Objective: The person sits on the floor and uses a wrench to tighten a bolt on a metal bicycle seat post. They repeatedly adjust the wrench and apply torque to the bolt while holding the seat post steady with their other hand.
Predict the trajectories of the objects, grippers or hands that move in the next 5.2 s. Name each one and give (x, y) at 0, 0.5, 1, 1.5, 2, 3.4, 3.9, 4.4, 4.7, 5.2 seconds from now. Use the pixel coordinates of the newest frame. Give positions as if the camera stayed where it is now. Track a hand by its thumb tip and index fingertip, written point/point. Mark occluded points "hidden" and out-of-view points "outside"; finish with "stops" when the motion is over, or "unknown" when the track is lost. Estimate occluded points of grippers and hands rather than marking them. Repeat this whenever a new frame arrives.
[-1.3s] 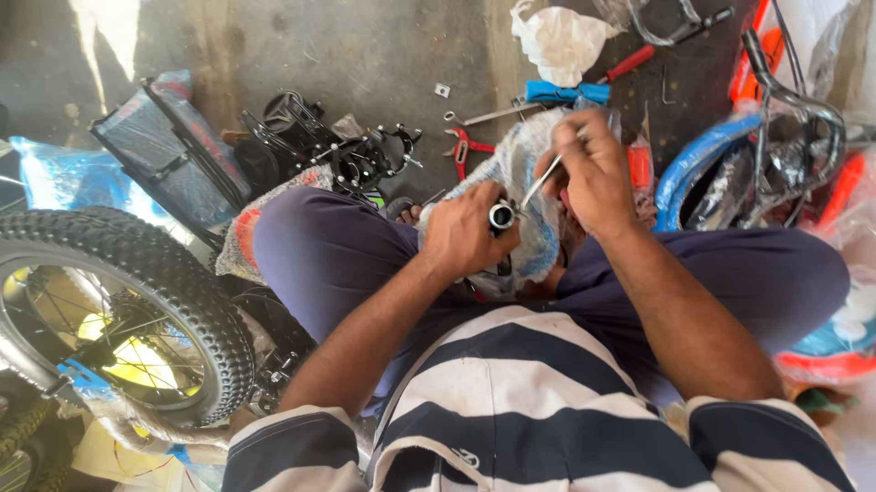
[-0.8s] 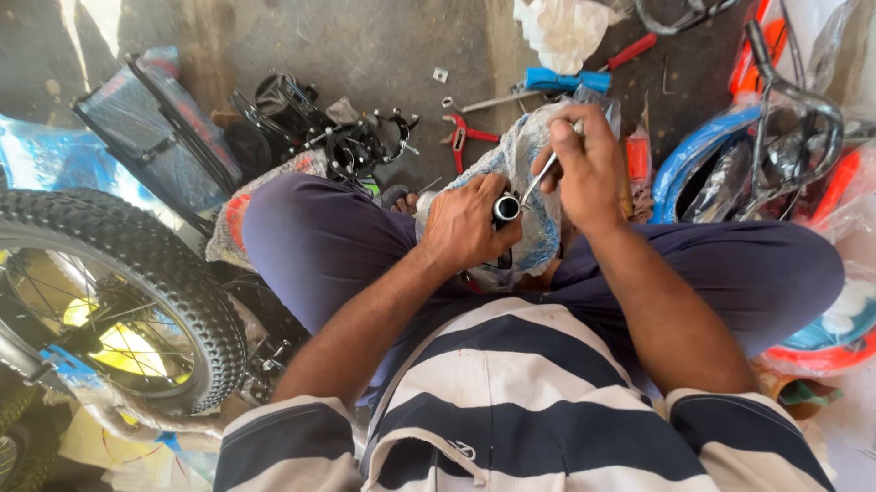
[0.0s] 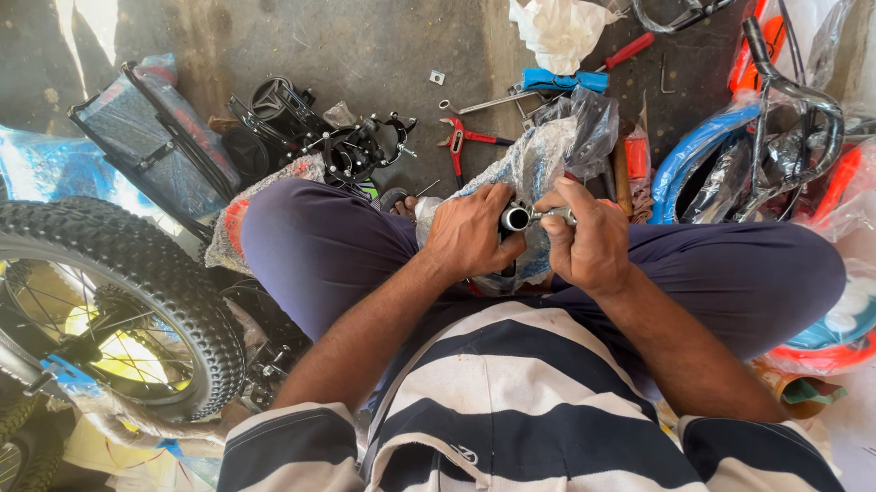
silver open-ended wrench: (552, 215) (549, 224) (561, 186) (550, 216) (570, 175) (550, 196) (608, 174) (585, 194) (563, 212) (527, 241)
metal bicycle seat post: (515, 220) (514, 224) (514, 230) (508, 225) (501, 224) (503, 231) (482, 216) (486, 214) (501, 220) (503, 218)
right hand: (542, 217)/(560, 182) (540, 231)/(557, 211) (587, 138)/(581, 137) (545, 215)/(561, 191) (595, 144)/(587, 146) (561, 171)/(556, 168) (628, 156)/(649, 119) (598, 189)/(609, 162) (560, 211)/(572, 190) (503, 287)/(519, 271)

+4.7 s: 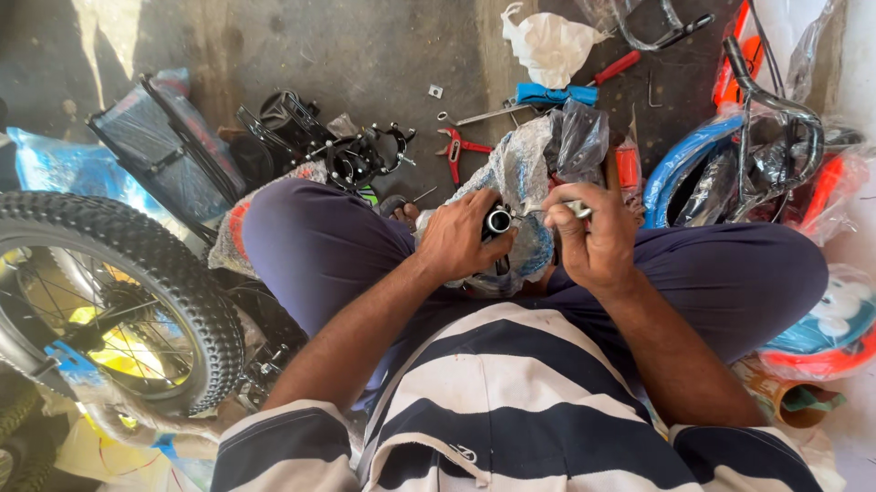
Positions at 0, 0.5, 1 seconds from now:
silver open-ended wrench: (556, 210) (522, 239) (520, 238)
right hand: (553, 209)/(564, 189) (499, 285)/(515, 267) (501, 289)/(520, 262)

